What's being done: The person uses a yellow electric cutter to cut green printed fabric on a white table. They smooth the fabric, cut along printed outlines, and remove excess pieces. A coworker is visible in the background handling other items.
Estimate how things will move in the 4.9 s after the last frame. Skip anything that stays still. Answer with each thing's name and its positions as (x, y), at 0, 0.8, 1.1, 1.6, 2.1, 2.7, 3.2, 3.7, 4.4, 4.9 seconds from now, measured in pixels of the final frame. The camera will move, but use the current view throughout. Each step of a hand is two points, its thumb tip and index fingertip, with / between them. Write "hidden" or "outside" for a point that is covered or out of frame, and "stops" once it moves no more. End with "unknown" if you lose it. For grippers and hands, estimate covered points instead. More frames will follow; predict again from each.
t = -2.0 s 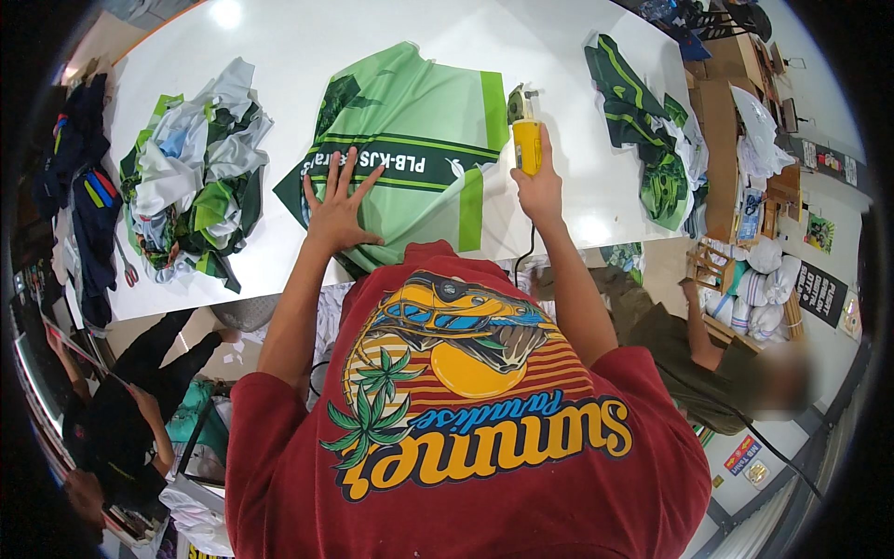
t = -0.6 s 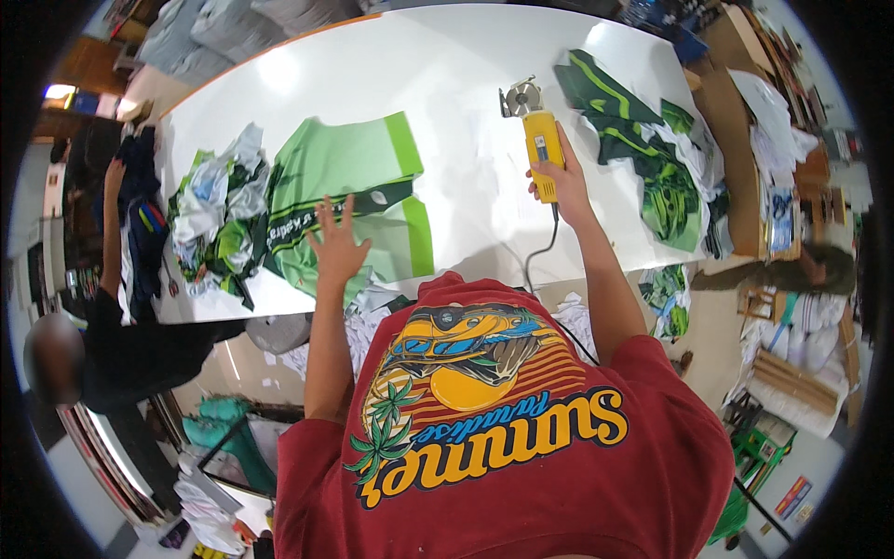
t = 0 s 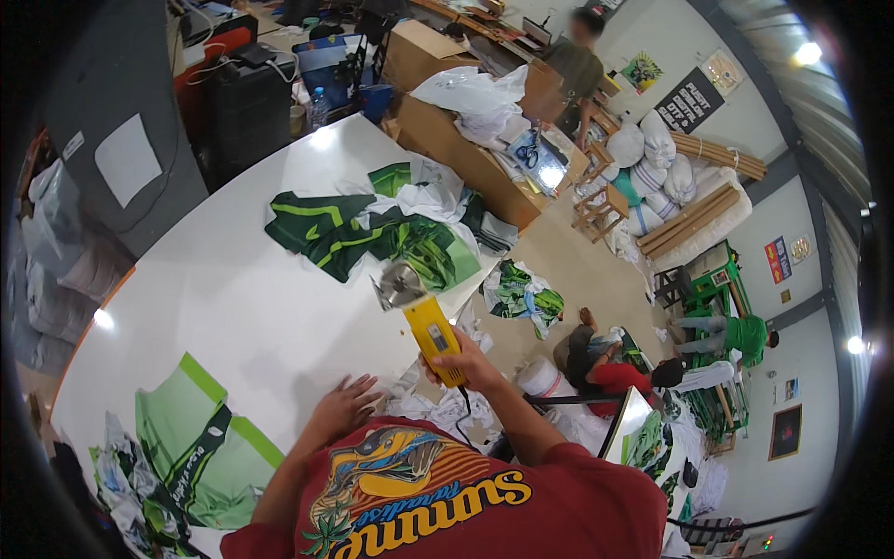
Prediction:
yellow electric rotary cutter: (429, 327) (420, 370) stops
left hand: (369, 415)/(377, 390) (248, 394)/(218, 382) (248, 394)/(218, 382) unknown
right hand: (433, 363)/(425, 334) (426, 373)/(420, 379) stops

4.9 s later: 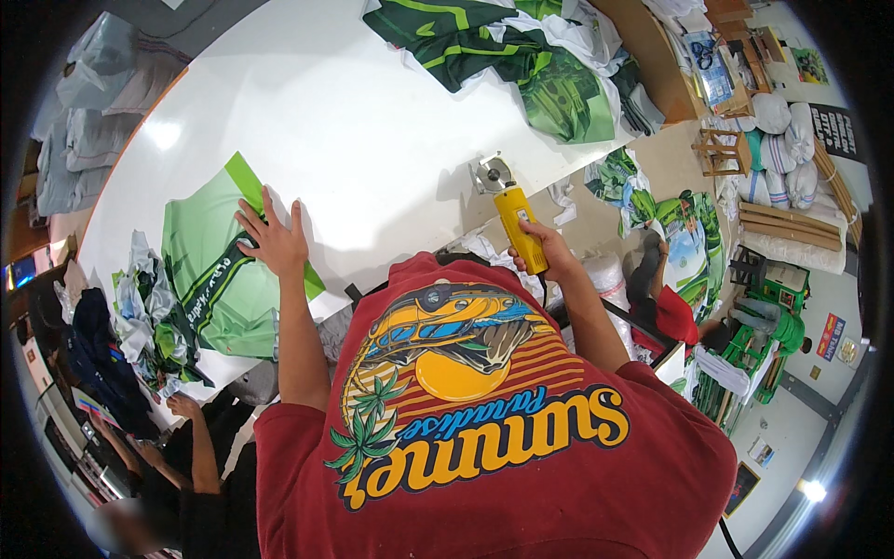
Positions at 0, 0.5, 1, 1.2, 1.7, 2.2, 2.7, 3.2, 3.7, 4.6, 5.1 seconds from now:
yellow electric rotary cutter: (514, 214) (515, 213) (515, 212) (515, 212) (549, 201) (529, 183) (499, 166) (501, 161) (503, 172) stops
light green fabric panel with lettering: (229, 263) (229, 263) (229, 263) (229, 263) (229, 263) (229, 263) (229, 263) (228, 257) (323, 210) hidden hidden
white fabric sheet with dark green print: (443, 38) (443, 38) (443, 38) (443, 38) (443, 38) (443, 38) (443, 38) (443, 38) (443, 38) (441, 28) (381, 73)
right hand: (521, 219)/(510, 229) (522, 218)/(511, 228) (522, 218)/(511, 224) (523, 217)/(511, 223) (545, 213)/(540, 201) (521, 212)/(544, 184) (496, 186)/(503, 167) (498, 181)/(526, 171) (411, 211)/(402, 186) (482, 69)/(493, 36) (388, 88)/(384, 80)

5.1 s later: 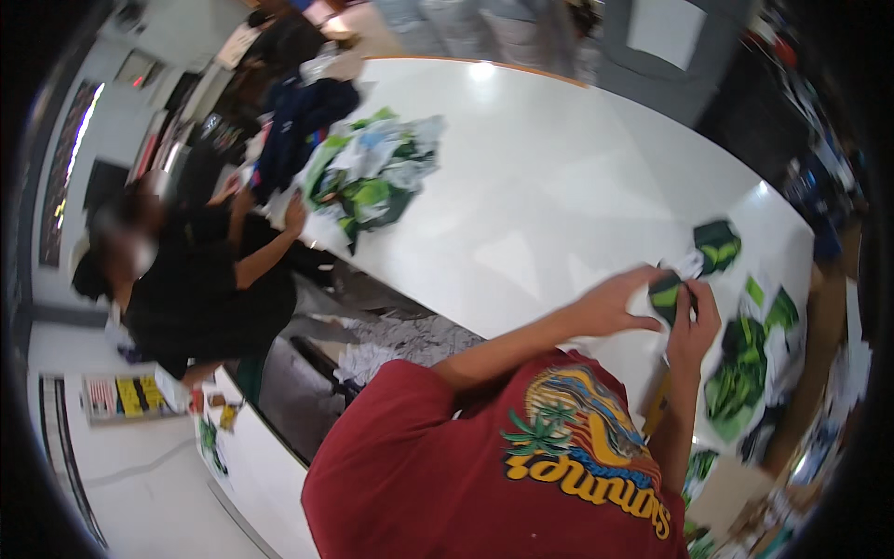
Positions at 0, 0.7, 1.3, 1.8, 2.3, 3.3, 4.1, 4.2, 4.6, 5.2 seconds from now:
yellow electric rotary cutter: (655, 408) (655, 408) (655, 408) (655, 408) (655, 408) (655, 408) (648, 369) (630, 361) (618, 289) (566, 339)
white fabric sheet with dark green print: (687, 273) (505, 268) (500, 308) (483, 296) (501, 217) (574, 189) stops
dark green sleeve panel with lime chevron: hidden hidden hidden hidden (393, 197) (502, 198) stops
left hand: (649, 322)/(657, 268) (411, 241)/(409, 225) (469, 315)/(488, 286) (338, 261)/(345, 252) (405, 139)/(399, 134) (488, 254)/(476, 209) (481, 275)/(472, 222) (480, 279)/(471, 225) (480, 284)/(472, 226) (474, 285)/(474, 233)
right hand: (682, 286)/(685, 279) (611, 318)/(614, 292) (502, 316)/(499, 276) (670, 390)/(675, 341) (722, 214)/(711, 201) (693, 335)/(717, 325) (643, 372)/(639, 372) (635, 365)/(630, 363) (620, 300)/(637, 290) (554, 362)/(580, 353)

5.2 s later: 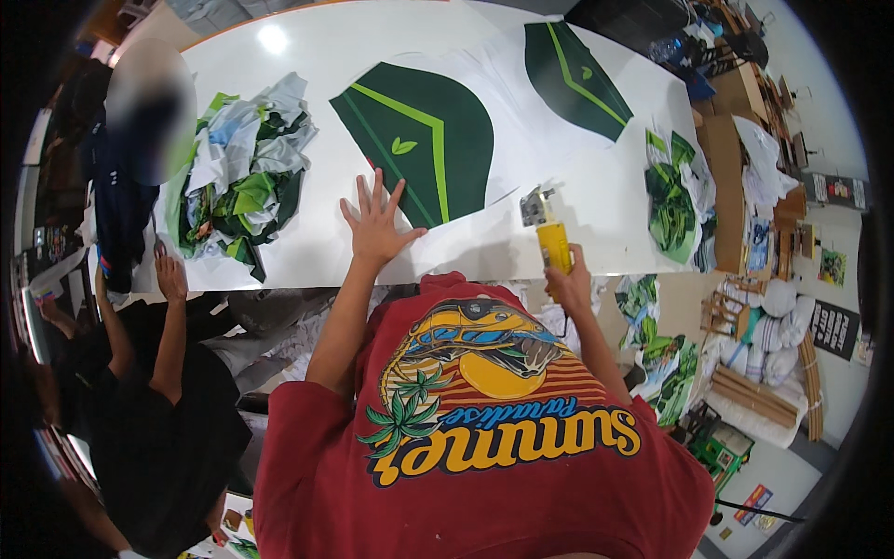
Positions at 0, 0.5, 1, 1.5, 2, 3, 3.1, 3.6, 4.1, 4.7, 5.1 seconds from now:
yellow electric rotary cutter: (552, 242) (508, 253) (502, 247) (497, 230) (498, 205) (511, 152) (512, 147) (513, 121) (504, 99) (485, 78) (471, 72)
right hand: (548, 267)/(561, 248) (500, 284)/(522, 262) (496, 277)/(516, 261) (493, 259)/(513, 248) (496, 233)/(514, 223) (511, 179)/(526, 168) (513, 173)/(526, 162) (518, 148)/(528, 130) (513, 123)/(516, 101) (501, 98)/(498, 78) (491, 93)/(485, 68)

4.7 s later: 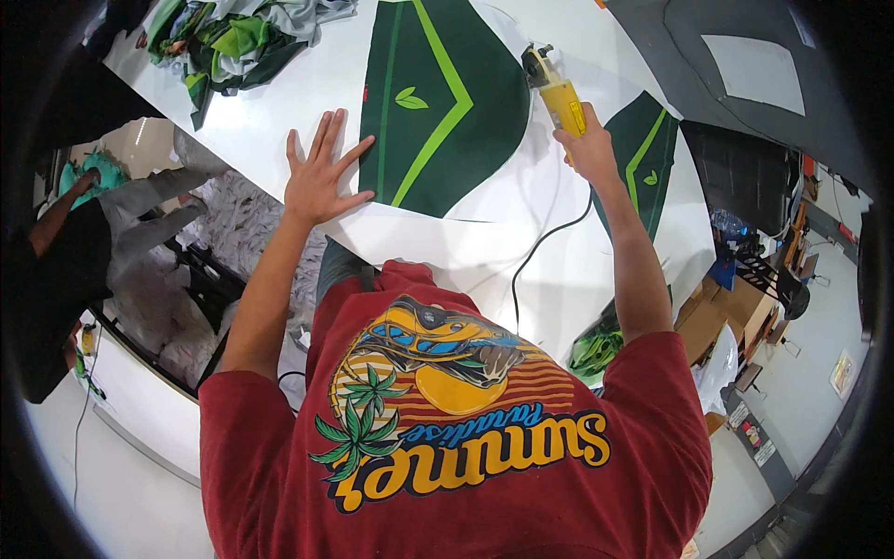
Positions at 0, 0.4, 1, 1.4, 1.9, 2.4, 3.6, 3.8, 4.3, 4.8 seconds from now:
yellow electric rotary cutter: (560, 102) (555, 87) (544, 66) (531, 45) (516, 27) (579, 89) (492, 267) (501, 257) (512, 245) (533, 211)
dark green sleeve panel with lime chevron: (440, 102) (440, 102) (440, 102) (440, 102) (440, 102) (379, 124) (435, 122) stops
left hand: (373, 193)/(374, 137) (372, 194)/(373, 139) (372, 197)/(375, 139) (373, 197)/(375, 140) (373, 197)/(377, 139) (349, 157)/(329, 106) (394, 178)/(413, 120) stops
right hand: (557, 131)/(573, 112) (553, 118)/(571, 92) (541, 93)/(558, 70) (528, 75)/(544, 53) (515, 55)/(533, 35) (575, 105)/(576, 84) (468, 286)/(513, 272) (477, 275)/(522, 261) (485, 261)/(527, 249) (505, 228)/(547, 220)

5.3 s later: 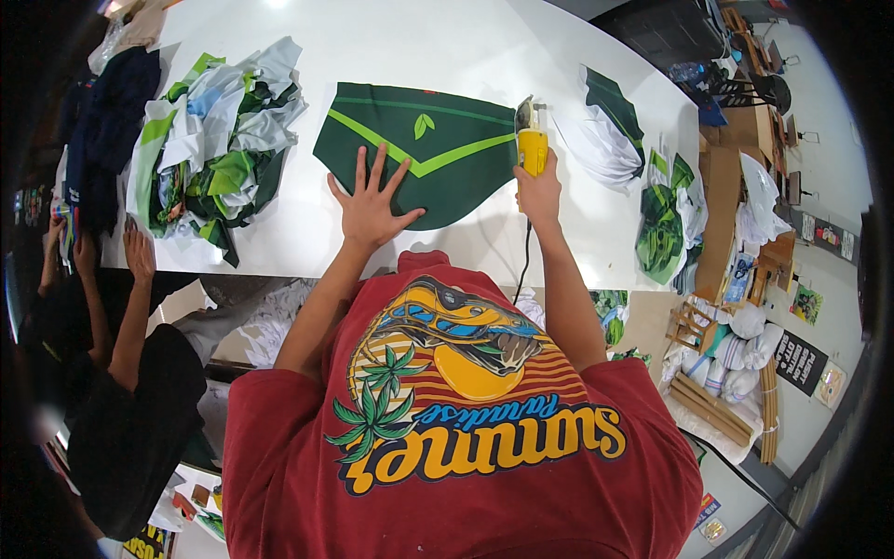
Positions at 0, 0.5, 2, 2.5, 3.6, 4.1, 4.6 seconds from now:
yellow electric rotary cutter: (532, 145) (564, 163) (510, 230) (505, 218) (506, 174) (531, 156) (606, 274)
dark green sleeve panel with lime chevron: (419, 147) (368, 178) (392, 135) (392, 135) (392, 135) (376, 126) (350, 125)
left hand: (423, 212)/(409, 163) (364, 181)/(353, 128) unknown
right hand: (517, 170)/(547, 150) (553, 163)/(561, 159) (503, 257)/(527, 217) (497, 245)/(523, 206) (487, 200)/(520, 176) (519, 165)/(534, 150) (604, 277)/(598, 270)

